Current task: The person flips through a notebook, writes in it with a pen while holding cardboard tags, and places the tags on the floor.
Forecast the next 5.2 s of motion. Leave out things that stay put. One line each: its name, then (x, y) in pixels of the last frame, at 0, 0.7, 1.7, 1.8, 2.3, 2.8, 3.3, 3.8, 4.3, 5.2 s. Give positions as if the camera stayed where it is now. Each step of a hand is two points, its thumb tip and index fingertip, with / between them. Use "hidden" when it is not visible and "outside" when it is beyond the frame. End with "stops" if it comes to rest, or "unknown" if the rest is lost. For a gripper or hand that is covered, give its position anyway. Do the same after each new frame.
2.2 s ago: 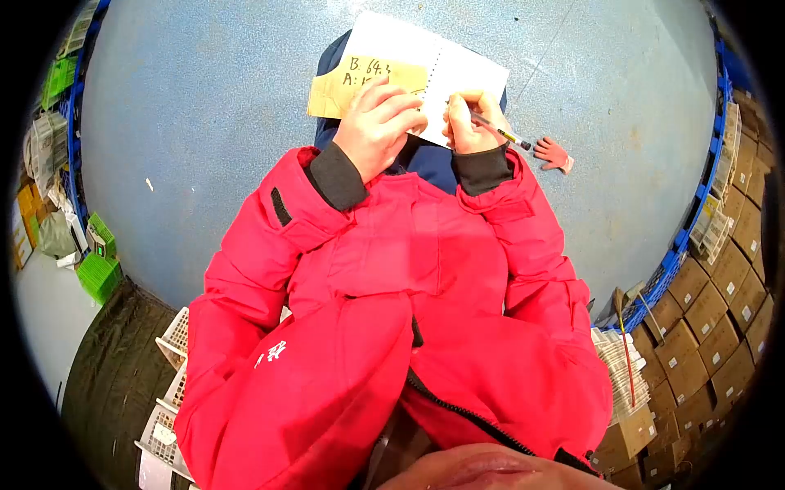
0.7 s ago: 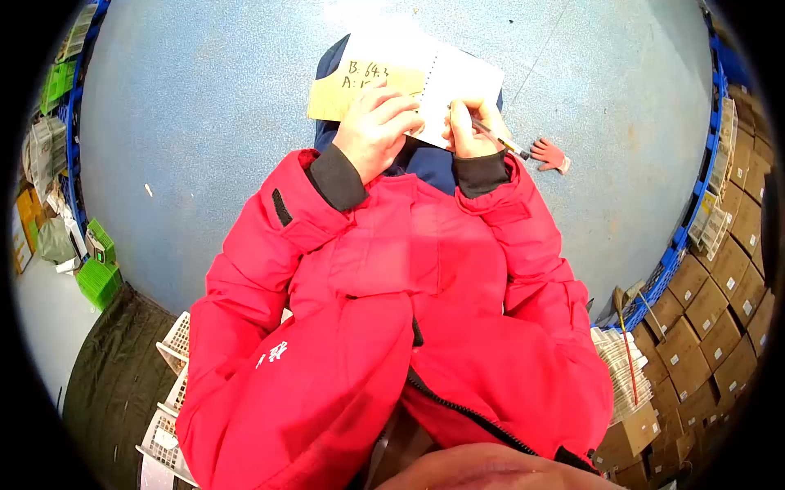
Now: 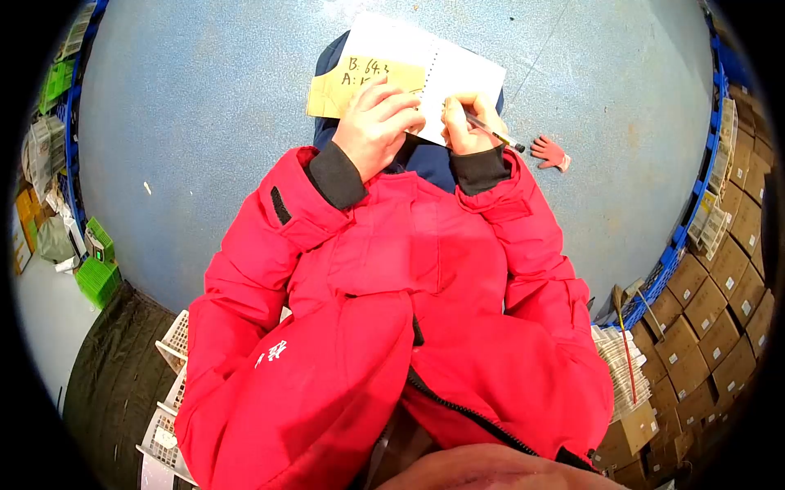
black and clear pen: (488, 129) (498, 135) (499, 136) (499, 136) (499, 135) (500, 134) (501, 134) (511, 158) (508, 155) (513, 161)
right hand: (449, 103)/(452, 103) (459, 104)/(458, 102) (465, 105)/(464, 105) (465, 105)/(464, 104) (464, 107)/(464, 105) (465, 103)/(465, 104) (468, 104)/(466, 107) (480, 124)/(480, 126) stops

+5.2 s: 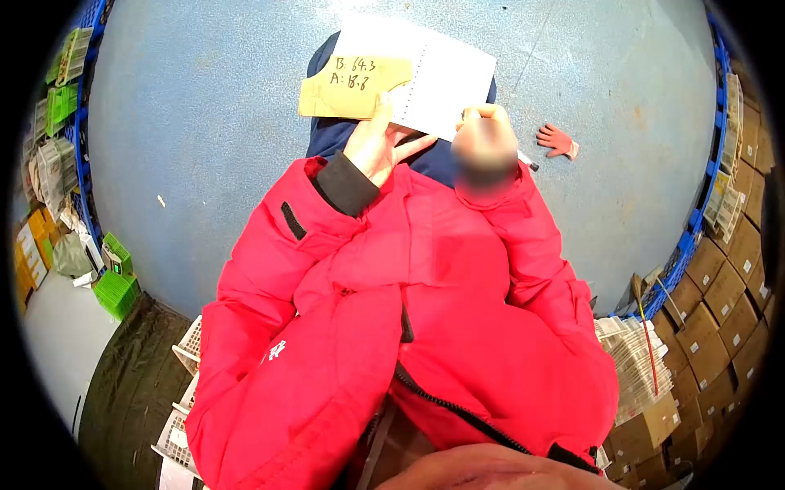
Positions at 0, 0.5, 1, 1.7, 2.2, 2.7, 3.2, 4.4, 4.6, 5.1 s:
black and clear pen: (505, 147) (505, 148) (510, 150) (483, 138) (474, 134) stops
right hand: (467, 110)/(467, 111) (469, 110)/(470, 113) (471, 113)/(473, 113) (441, 108)/(440, 106) (428, 107)/(432, 107) stops

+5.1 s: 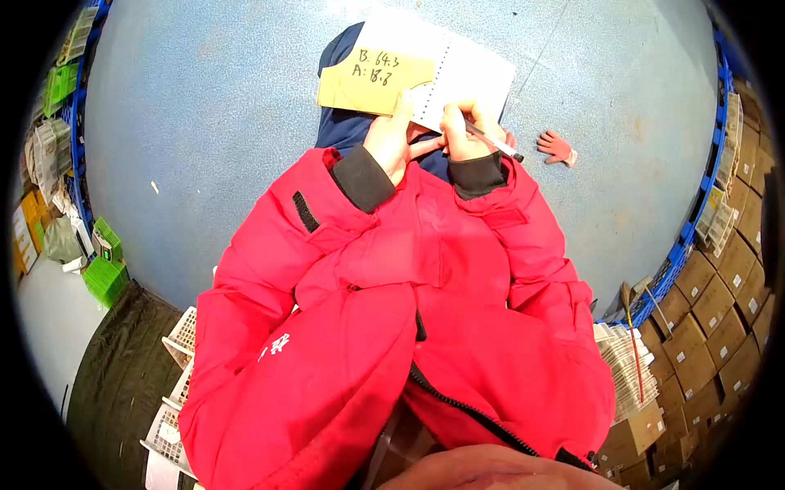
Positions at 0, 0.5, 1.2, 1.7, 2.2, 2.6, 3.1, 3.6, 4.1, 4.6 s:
black and clear pen: (488, 137) (487, 138) (493, 142) (495, 143) (497, 143) (497, 145) (504, 148) stops
right hand: (449, 112)/(451, 110) (451, 114)/(453, 113) (456, 115)/(457, 115) (458, 115)/(459, 115) (460, 115)/(461, 117) (462, 114)/(463, 115) (466, 115)/(466, 115) (467, 116)/(467, 117) stops

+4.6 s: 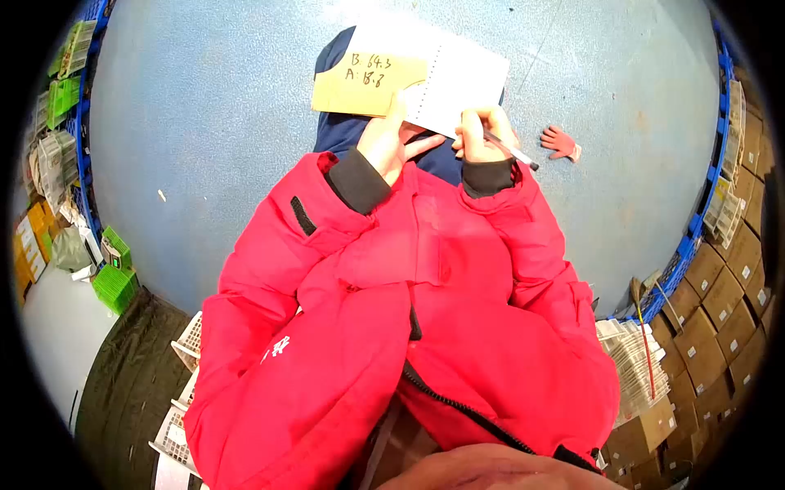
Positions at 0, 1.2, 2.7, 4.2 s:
white spiral notebook: (429, 77) (436, 84) (404, 13) outside
brown cardboard tag with numbers: (365, 85) (374, 90) (365, 36) outside
black and clear pen: (504, 146) (442, 75) (414, 17) outside
red work glove: (561, 143) (561, 143) (561, 143) outside
red work glove: (510, 141) (510, 141) (530, 139) (540, 20)
left hand: (395, 91)/(423, 90) (399, 112)/(390, 86) (407, 48)/(402, 41) outside
right hand: (467, 114)/(466, 114) (480, 111)/(495, 90) (530, 121)/(534, 118) (548, 4)/(546, 5)

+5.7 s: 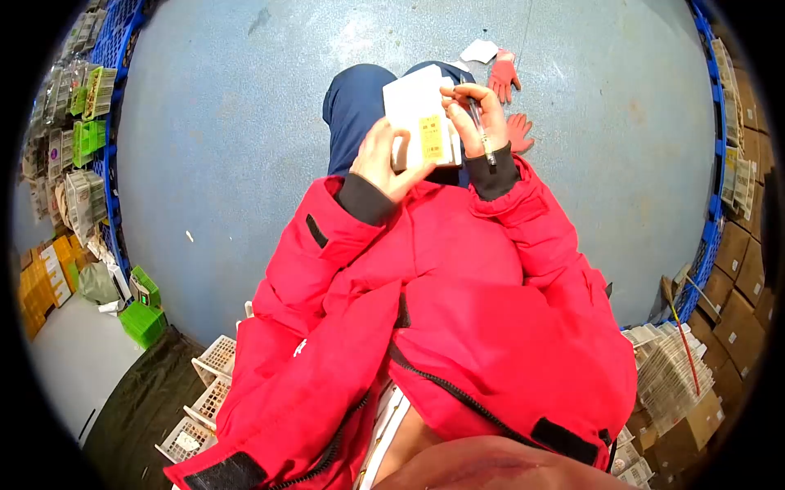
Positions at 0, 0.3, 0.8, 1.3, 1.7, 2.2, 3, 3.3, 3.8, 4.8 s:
white spiral notebook: (421, 118) (425, 118) (399, 123) (390, 126) (388, 121) (393, 121) (400, 121) (394, 118) stops
black and clear pen: (480, 127) (476, 131) (511, 132) (487, 133) (488, 126) (452, 127) (501, 124) (459, 124) (461, 115) (468, 117)
left hand: (423, 164)/(404, 134) (430, 131)/(396, 113) (340, 132)/(339, 115) (390, 144)/(382, 120) (429, 138)/(406, 133) (401, 118)/(396, 121) (346, 124)/(344, 118) (367, 130)/(365, 118) (379, 122)/(382, 123) (429, 125)/(416, 118)
right hand: (453, 107)/(454, 91) (452, 115)/(448, 99) (492, 110)/(487, 97) (467, 113)/(467, 101) (464, 108)/(463, 91) (433, 116)/(419, 102) (479, 106)/(476, 94) (431, 115)/(424, 97) (433, 104)/(425, 92) (437, 115)/(438, 92)

